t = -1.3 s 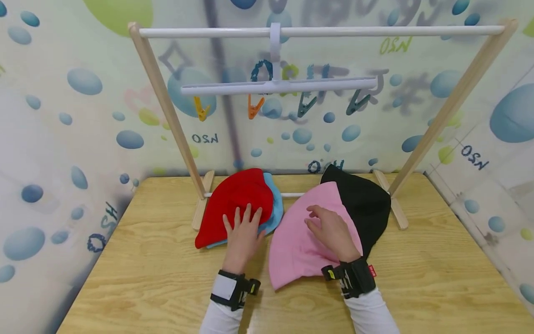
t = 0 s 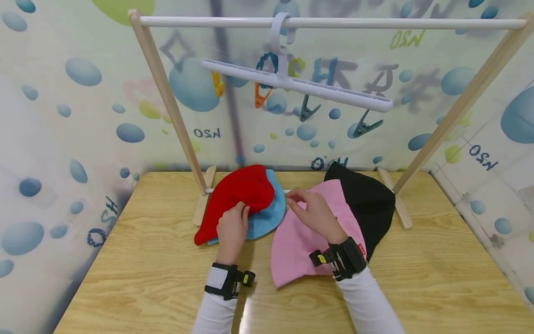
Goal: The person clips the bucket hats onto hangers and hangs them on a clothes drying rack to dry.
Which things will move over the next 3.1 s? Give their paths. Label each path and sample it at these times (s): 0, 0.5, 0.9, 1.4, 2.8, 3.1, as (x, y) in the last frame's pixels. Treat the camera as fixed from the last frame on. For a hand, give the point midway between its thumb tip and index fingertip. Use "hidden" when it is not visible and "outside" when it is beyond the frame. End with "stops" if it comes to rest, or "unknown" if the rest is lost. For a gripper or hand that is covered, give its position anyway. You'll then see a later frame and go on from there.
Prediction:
red bucket hat: (234, 195) (232, 189) (228, 185) (215, 176) (202, 182) (202, 180)
left hand: (243, 211) (228, 200) (217, 188) (200, 169) (187, 161) (187, 158)
right hand: (282, 200) (264, 186) (255, 178) (252, 172) (223, 133) (214, 115)

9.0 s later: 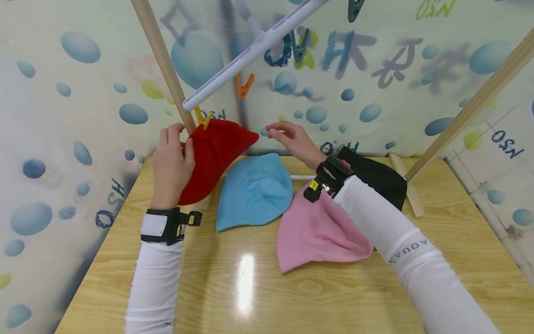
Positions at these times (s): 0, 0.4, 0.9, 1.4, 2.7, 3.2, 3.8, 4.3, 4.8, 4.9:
light blue bucket hat: (254, 193) (254, 193) (254, 193) (254, 193) (254, 193) (258, 187) (258, 188) (258, 185) (255, 181) (254, 180)
left hand: (183, 132) (189, 128) (210, 136) (233, 160) (263, 213) (263, 213) (262, 209) (261, 204) (250, 199) (249, 196)
right hand: (265, 131) (268, 133) (270, 135) (273, 138) (282, 150) (283, 154) (283, 156) stops

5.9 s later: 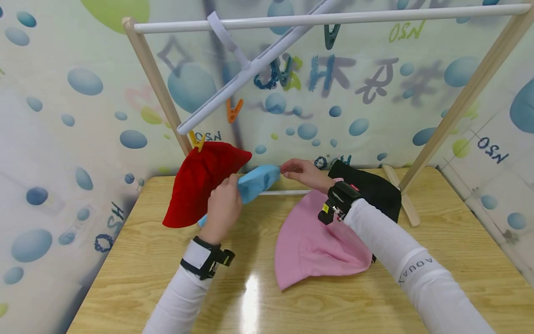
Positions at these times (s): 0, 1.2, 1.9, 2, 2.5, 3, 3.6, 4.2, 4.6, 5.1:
light blue bucket hat: (248, 186) (244, 178) (244, 179) (244, 179) (243, 179) (243, 179) (241, 178) (242, 174) (242, 170) (240, 163)
left hand: (232, 185) (222, 173) (221, 173) (220, 173) (220, 174) (222, 174) (219, 172) (221, 169) (221, 164) (216, 156)
right hand: (278, 172) (271, 154) (242, 118) (240, 111) (235, 104) (235, 103) (235, 106) (235, 103) (232, 105) (228, 106)

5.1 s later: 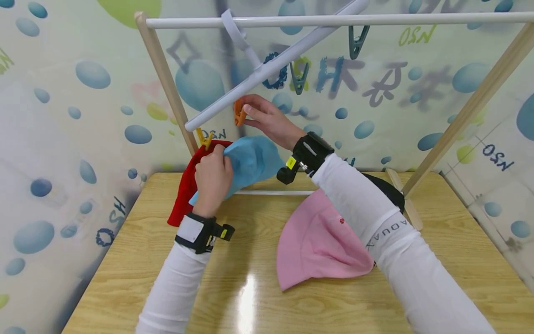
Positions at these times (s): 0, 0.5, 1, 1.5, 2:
left hand: (222, 154) (220, 145) (220, 143) stops

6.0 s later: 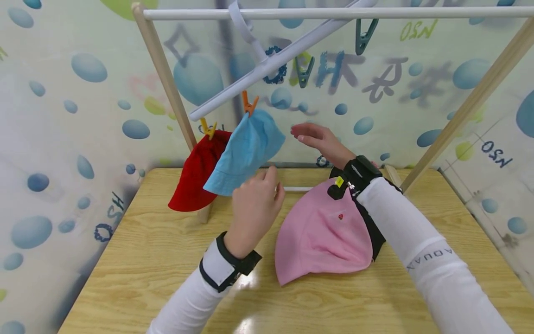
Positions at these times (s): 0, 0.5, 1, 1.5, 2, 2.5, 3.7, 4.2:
pink bucket hat: (322, 233) (322, 233) (322, 233) (322, 233) (322, 233) (324, 229) (316, 224) (313, 220)
left hand: (272, 184) (283, 199) (305, 231) (318, 251) (328, 267) (325, 255) (310, 250) (306, 241)
right hand: (292, 133) (302, 141) (316, 162) (334, 177) (344, 195) (350, 210) (351, 220) (356, 217)

